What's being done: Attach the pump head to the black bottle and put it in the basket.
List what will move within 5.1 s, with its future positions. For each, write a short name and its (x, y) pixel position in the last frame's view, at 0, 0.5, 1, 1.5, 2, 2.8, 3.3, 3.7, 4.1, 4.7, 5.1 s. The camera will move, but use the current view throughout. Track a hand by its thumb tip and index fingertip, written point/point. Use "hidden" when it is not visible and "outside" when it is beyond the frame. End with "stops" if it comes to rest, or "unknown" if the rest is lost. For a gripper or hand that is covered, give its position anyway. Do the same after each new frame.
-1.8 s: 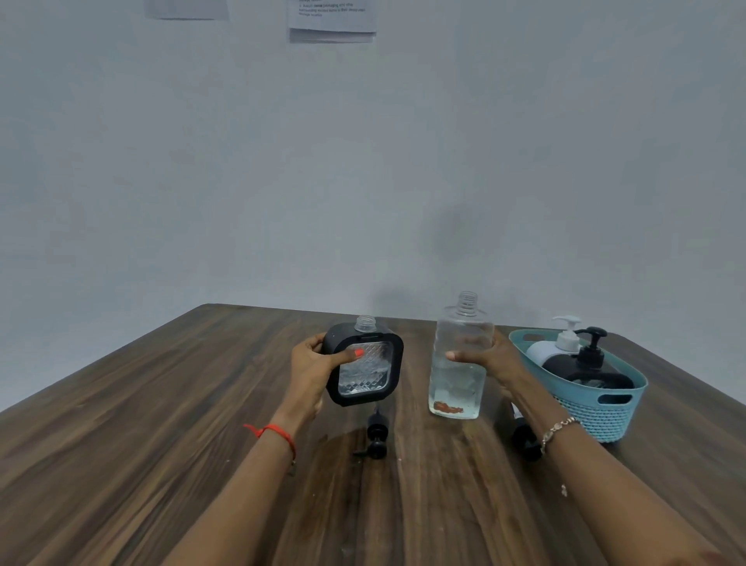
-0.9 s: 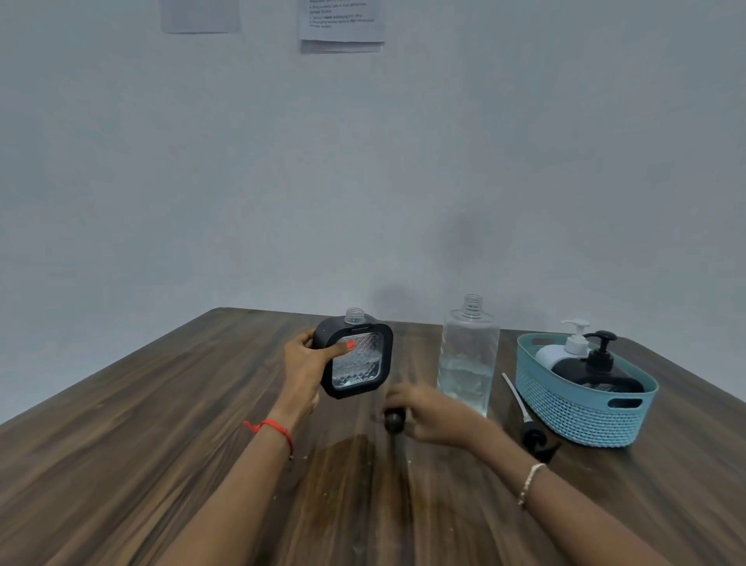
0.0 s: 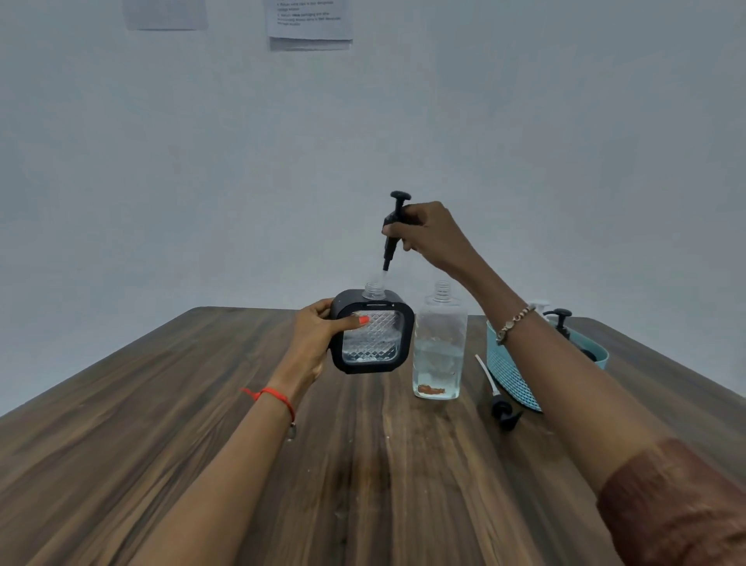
black square bottle with clear window: (372, 333) (378, 309) (373, 306) (376, 309) (376, 312) (378, 316) (379, 317) (374, 317) (376, 323) (387, 332) (422, 315)
black pump head with short tube: (395, 223) (380, 248) (372, 248) (378, 251) (378, 254) (380, 254) (388, 255) (378, 258) (379, 264) (392, 275) (423, 256)
left hand: (365, 323)/(357, 304) (370, 296)/(362, 279) (364, 292)/(357, 278) (368, 294)/(361, 280) (369, 297)/(363, 282) (369, 301)/(365, 284) (382, 305)/(370, 284) (370, 305)/(360, 284) (371, 310)/(362, 291) (383, 317)/(376, 299) (413, 297)/(406, 282)
right hand: (387, 227)/(387, 233) (362, 254)/(389, 269) (389, 260)/(389, 240) (372, 255)/(376, 249) (372, 263)/(367, 258) (361, 269)/(369, 260) (370, 260)/(376, 264) (369, 275)/(368, 264) (369, 279)/(370, 265) (390, 244)/(372, 255) (428, 264)/(424, 255)

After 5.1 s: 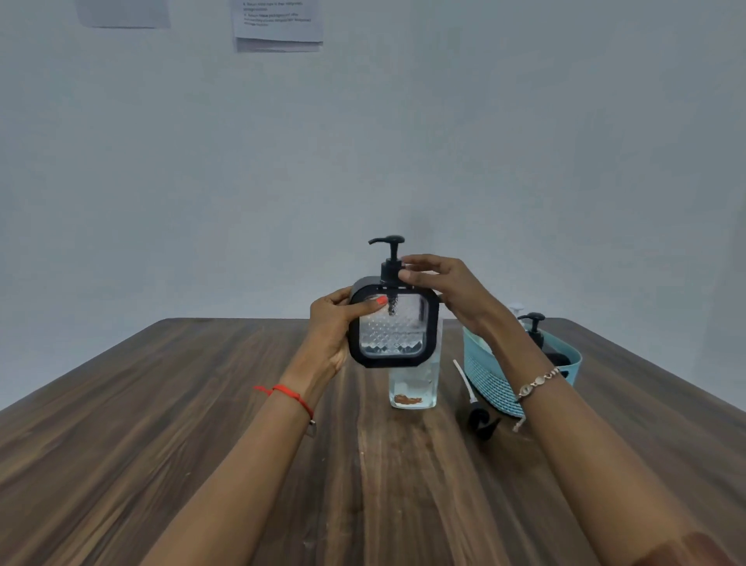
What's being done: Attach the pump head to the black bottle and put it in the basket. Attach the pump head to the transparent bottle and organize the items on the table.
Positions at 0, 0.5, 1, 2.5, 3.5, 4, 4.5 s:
black square bottle with clear window: (393, 326) (491, 268) (502, 266) (496, 331) (480, 326) stops
black pump head with short tube: (393, 264) (501, 210) (512, 224) (501, 310) stops
tall transparent bottle: (415, 376) (415, 376) (415, 376) (415, 376) (415, 376) (405, 354) (362, 357)
black pump head with long tube: (479, 418) (479, 418) (479, 418) (479, 418) (469, 403) (502, 290) (500, 240)
left hand: (384, 307)/(377, 291) (493, 242)/(475, 235) (504, 252)/(489, 238) (490, 328)/(486, 340) (429, 340)/(381, 306) (417, 343)/(401, 323) (373, 348)/(360, 323)
right hand: (398, 272)/(395, 263) (520, 247)/(517, 232) (533, 256)/(533, 242) (543, 331)/(532, 340) (468, 391)/(463, 385) (492, 294)/(482, 287) (502, 258)/(477, 250)

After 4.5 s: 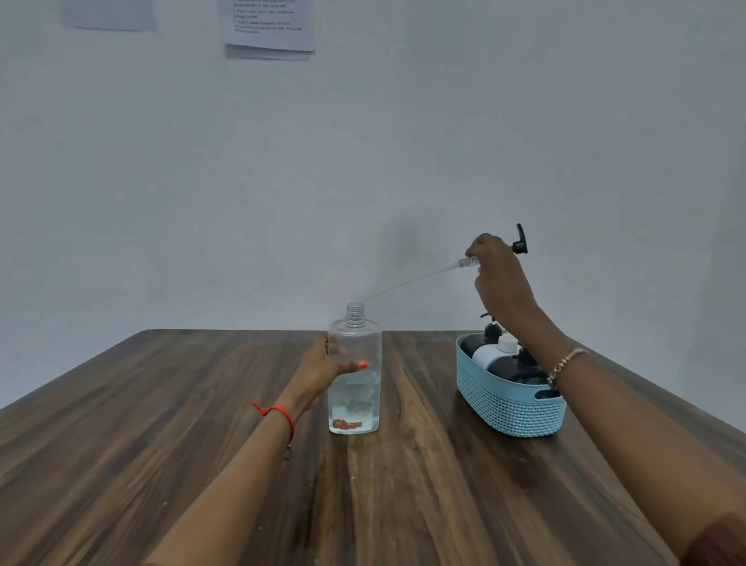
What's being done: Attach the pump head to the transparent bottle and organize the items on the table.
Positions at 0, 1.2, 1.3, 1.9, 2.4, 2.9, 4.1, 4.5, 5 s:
black pump head with long tube: (495, 254) (355, 297) stops
right hand: (498, 273)/(472, 264) (371, 299)/(348, 292) (369, 292)/(354, 286) (351, 309)/(346, 304) (369, 288)/(370, 309) (353, 310)/(352, 301) (343, 303)/(346, 300) (342, 309)/(342, 306) (342, 312)/(346, 304)

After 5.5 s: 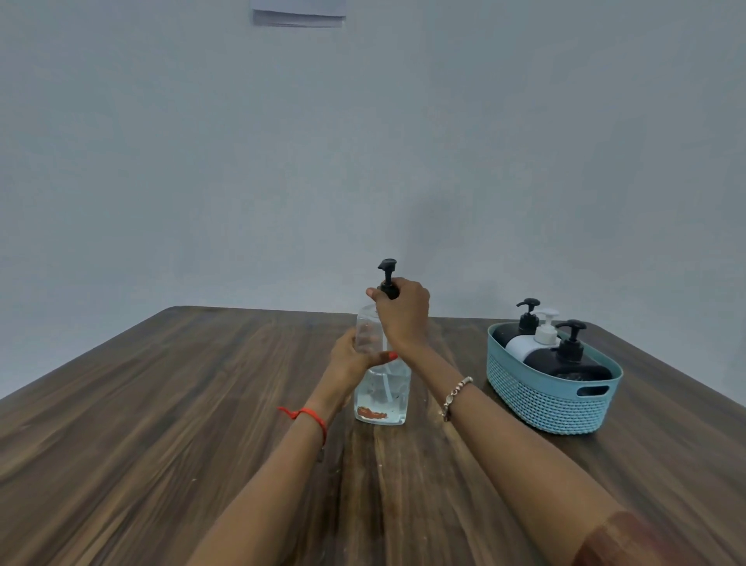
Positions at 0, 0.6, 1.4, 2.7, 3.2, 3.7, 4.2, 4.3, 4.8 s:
black square bottle with clear window: (511, 334) (511, 334) (511, 334) (511, 334) (511, 334) (511, 334) (511, 334) (511, 334) (433, 321)
black pump head with short tube: (529, 316) (529, 316) (529, 316) (529, 316) (529, 316) (529, 316) (529, 316) (529, 316) (445, 301)
tall transparent bottle: (384, 364) (384, 364) (383, 365) (466, 270) (511, 300) (513, 302) stops
black pump head with long tube: (388, 285) (389, 286) (387, 288) (470, 208) (516, 253) (520, 257) stops
teal plastic basket: (554, 389) (554, 389) (554, 389) (554, 389) (554, 389) (554, 389) (554, 389) (547, 392) (454, 380)
left hand: (395, 354)/(382, 334) (394, 350)/(372, 319) (394, 352)/(368, 322) (464, 255)/(447, 240) (513, 293)/(498, 282) (512, 290)/(497, 286) (490, 325)/(482, 332) (509, 338)/(504, 347) (430, 349)/(450, 358)
right hand: (366, 288)/(374, 298) (379, 293)/(377, 295) (386, 258)/(380, 265) (500, 259)/(488, 247) (536, 301)/(526, 281) (527, 311)/(529, 294) (593, 341)/(565, 351) (595, 352)/(569, 356) (494, 354)/(482, 352)

